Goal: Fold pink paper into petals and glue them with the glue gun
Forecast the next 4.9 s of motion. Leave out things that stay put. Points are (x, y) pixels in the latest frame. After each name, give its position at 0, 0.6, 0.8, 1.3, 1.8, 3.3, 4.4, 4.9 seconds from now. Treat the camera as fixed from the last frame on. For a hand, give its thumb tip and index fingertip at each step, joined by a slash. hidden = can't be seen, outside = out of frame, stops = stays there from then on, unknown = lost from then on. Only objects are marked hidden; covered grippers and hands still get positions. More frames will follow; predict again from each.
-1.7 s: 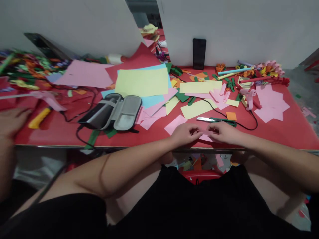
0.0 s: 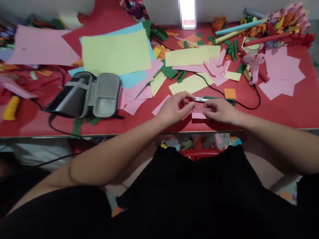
pink paper folded into a petal: (199, 112) (203, 112) (205, 114) (209, 118) (209, 120) (209, 120) (205, 120) (198, 119)
left hand: (195, 102)/(196, 101) (198, 110)/(198, 106) (198, 115)/(199, 106) (199, 128)/(206, 120) (197, 125)/(204, 119) (196, 124)/(204, 119) (194, 122)/(202, 120) (198, 108)/(194, 111)
right hand: (203, 111)/(205, 113) (200, 109)/(201, 108) (201, 111)/(205, 111) (206, 112)/(210, 112) (206, 110)/(206, 112) (207, 115)/(204, 114) (213, 120)/(204, 118) (205, 118)/(199, 118)

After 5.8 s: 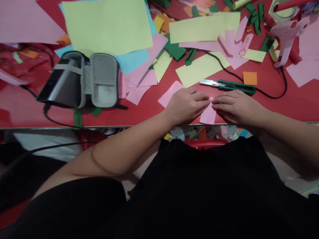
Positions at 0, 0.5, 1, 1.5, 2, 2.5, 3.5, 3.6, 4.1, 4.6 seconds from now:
left hand: (208, 104)/(209, 103) (206, 108)/(211, 105) (205, 109)/(211, 106) (200, 114)/(212, 107) (204, 110)/(207, 106) (203, 106)/(203, 107) (202, 109)/(202, 106) (202, 110)/(204, 104) (206, 103)/(208, 99) (208, 99)/(209, 100)
right hand: (217, 110)/(209, 109) (218, 111)/(208, 109) (218, 111)/(208, 108) (221, 112)/(207, 109) (218, 110)/(210, 108) (210, 120)/(211, 111) (217, 108)/(217, 96) (219, 113)/(218, 100) (215, 105)/(211, 103) (214, 107)/(214, 111)

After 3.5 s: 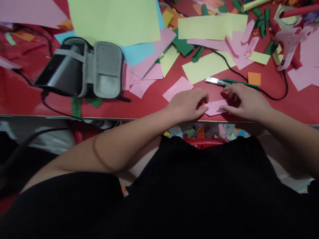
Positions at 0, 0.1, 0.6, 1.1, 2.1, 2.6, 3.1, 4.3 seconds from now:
left hand: (205, 107)/(205, 104) (205, 107)/(207, 102) (210, 101)/(211, 97) (212, 97)/(212, 99) (207, 102)/(210, 98) (207, 109)/(212, 102) (206, 109)/(212, 103) (210, 104)/(214, 103)
right hand: (220, 107)/(221, 95) (222, 111)/(222, 99) (218, 103)/(215, 101) (218, 105)/(216, 109) (220, 109)/(212, 110) (220, 108)/(212, 109) (221, 109)/(210, 107) (221, 100)/(220, 97)

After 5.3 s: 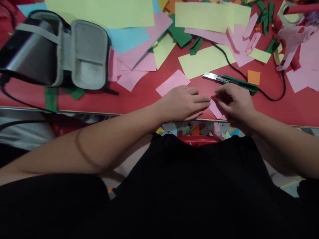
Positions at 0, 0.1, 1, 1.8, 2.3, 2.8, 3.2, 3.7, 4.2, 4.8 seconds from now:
left hand: (202, 109)/(210, 106) (202, 110)/(209, 106) (203, 109)/(209, 106) (203, 107)/(209, 108) (207, 103)/(209, 97) (204, 102)/(204, 103) (206, 100)/(206, 100) (207, 100)/(207, 101) (204, 100)/(203, 102) (199, 104)/(202, 103)
right hand: (214, 98)/(212, 95) (213, 99)/(212, 97) (215, 102)/(213, 105) (225, 104)/(221, 103) (220, 109)/(223, 103) (217, 110)/(224, 105) (220, 104)/(222, 104) (222, 101)/(218, 105) (222, 112)/(217, 106) (226, 105)/(220, 104)

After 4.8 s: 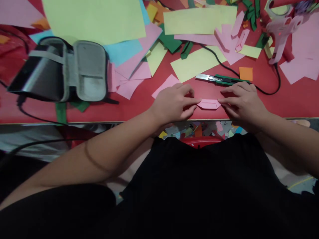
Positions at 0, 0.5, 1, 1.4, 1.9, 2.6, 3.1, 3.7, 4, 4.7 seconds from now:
pink paper folded into a petal: (209, 104) (209, 108) (209, 107) (208, 107) (207, 105) (208, 106) (209, 106) (207, 105) (209, 105) (231, 66)
small pink paper rectangle: (165, 86) (165, 86) (165, 86) (165, 86) (165, 86) (165, 86) (165, 86) (165, 86) (165, 86) (170, 92)
left hand: (195, 105)/(199, 103) (199, 111)/(209, 102) (203, 108)/(203, 104) (203, 109)/(200, 109) (201, 107)/(198, 110) (201, 107)/(202, 107) (197, 112)/(202, 107) (195, 115)/(206, 106) (197, 117)/(205, 107) (173, 91)/(167, 88)
right hand: (221, 103)/(216, 103) (217, 107)/(208, 104) (214, 113)/(213, 107) (212, 110)/(212, 111) (212, 107)/(212, 110) (214, 106)/(212, 108) (220, 113)/(212, 106) (215, 120)/(204, 109) (216, 114)/(212, 107) (230, 83)/(227, 52)

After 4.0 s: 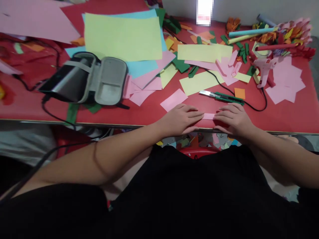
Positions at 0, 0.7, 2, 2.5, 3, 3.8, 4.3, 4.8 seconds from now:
pink paper folded into a petal: (209, 116) (227, 87) stops
small pink paper rectangle: (173, 100) (176, 103) (173, 93) (211, 107) (213, 109) (210, 106) stops
left hand: (197, 126)/(204, 117) (178, 102)/(172, 100) (183, 81)/(172, 89) (207, 97)/(198, 99) (208, 112)/(204, 106) (206, 111)/(201, 110) (207, 114)/(204, 107) (208, 109)/(202, 103)
right hand: (214, 125)/(211, 118) (227, 99)/(225, 78) (210, 114)/(209, 113) (208, 106)/(214, 105) (208, 107)/(209, 105) (214, 109)/(214, 111) (214, 111)/(215, 114) (212, 109)/(214, 101)

